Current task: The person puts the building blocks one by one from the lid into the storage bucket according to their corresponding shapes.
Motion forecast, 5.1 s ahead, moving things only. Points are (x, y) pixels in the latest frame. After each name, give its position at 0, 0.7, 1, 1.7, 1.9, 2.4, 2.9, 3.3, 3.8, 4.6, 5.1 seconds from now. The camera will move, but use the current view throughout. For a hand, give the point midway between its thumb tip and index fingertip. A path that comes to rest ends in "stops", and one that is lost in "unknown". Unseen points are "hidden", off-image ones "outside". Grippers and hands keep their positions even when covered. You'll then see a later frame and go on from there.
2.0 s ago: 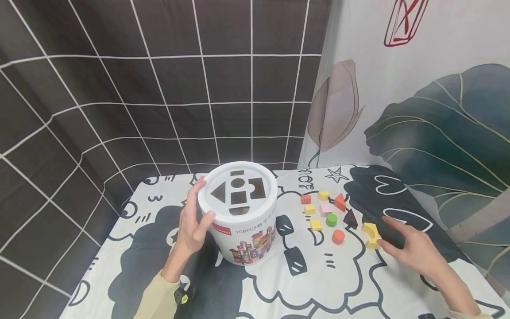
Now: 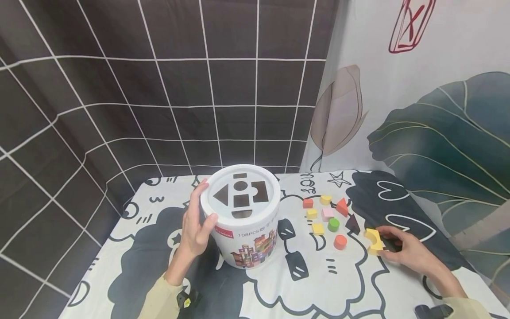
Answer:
yellow arch block: (375, 241) (372, 240) (372, 239) (373, 234) (373, 230) (368, 221) (360, 212) (352, 205) (337, 197) (316, 189) (302, 185)
right hand: (381, 243) (376, 241) (374, 241) (379, 235) (379, 232) (375, 222) (365, 213) (357, 206) (343, 197) (322, 189) (308, 185)

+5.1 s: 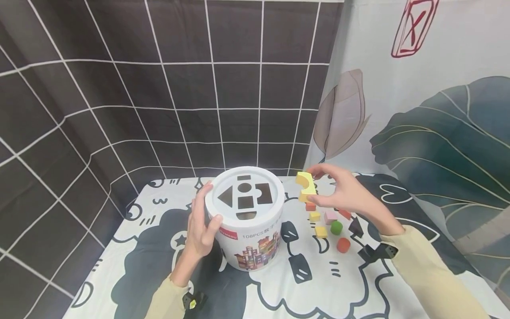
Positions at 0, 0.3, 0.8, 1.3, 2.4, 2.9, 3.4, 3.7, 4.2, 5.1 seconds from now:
yellow arch block: (307, 186) (296, 183) (283, 182) (272, 183) (265, 187) (264, 201) hidden hidden hidden hidden
right hand: (312, 187) (301, 184) (288, 182) (277, 184) (269, 188) (271, 188) (294, 180) (311, 181) (334, 189) (360, 207)

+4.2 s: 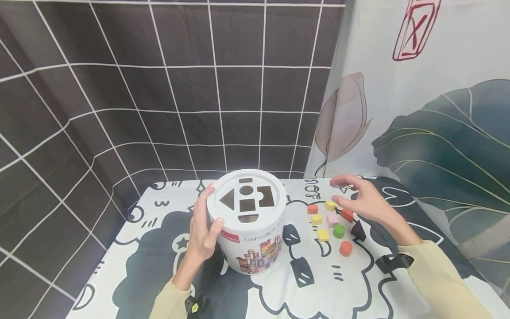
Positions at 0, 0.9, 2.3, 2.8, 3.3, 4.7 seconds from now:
right hand: (336, 191) (362, 210) (366, 229) (365, 231) stops

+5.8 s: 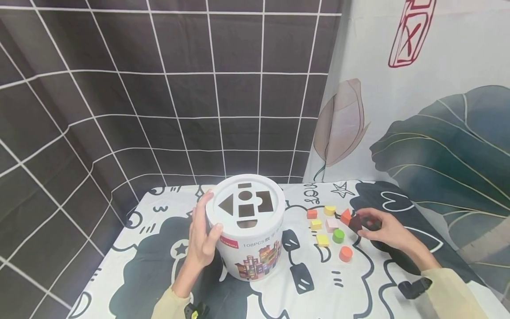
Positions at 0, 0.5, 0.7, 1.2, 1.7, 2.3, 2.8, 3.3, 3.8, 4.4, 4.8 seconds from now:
dark purple triangular block: (355, 224) (349, 217) (347, 215) (341, 208) (334, 201) (320, 193) (307, 188) (292, 185) (277, 184) (259, 187) (247, 189)
right hand: (362, 224) (356, 217) (353, 214) (347, 207) (340, 200) (326, 193) (313, 188) (298, 185) (283, 184) (266, 187) (254, 191)

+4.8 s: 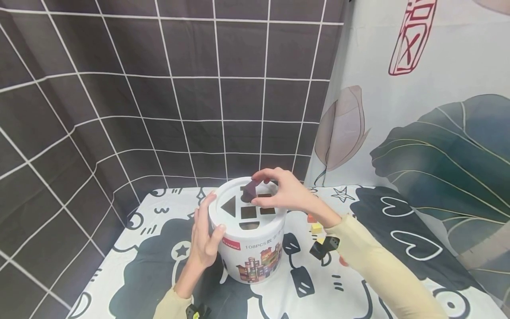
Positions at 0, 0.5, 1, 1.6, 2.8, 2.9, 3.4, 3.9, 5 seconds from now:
dark purple triangular block: (249, 191) (236, 195) (229, 198) (229, 204) hidden hidden hidden hidden hidden
right hand: (256, 192) (242, 196) (235, 200) (235, 203) (320, 188) (324, 191) (340, 202) (348, 208) (355, 219)

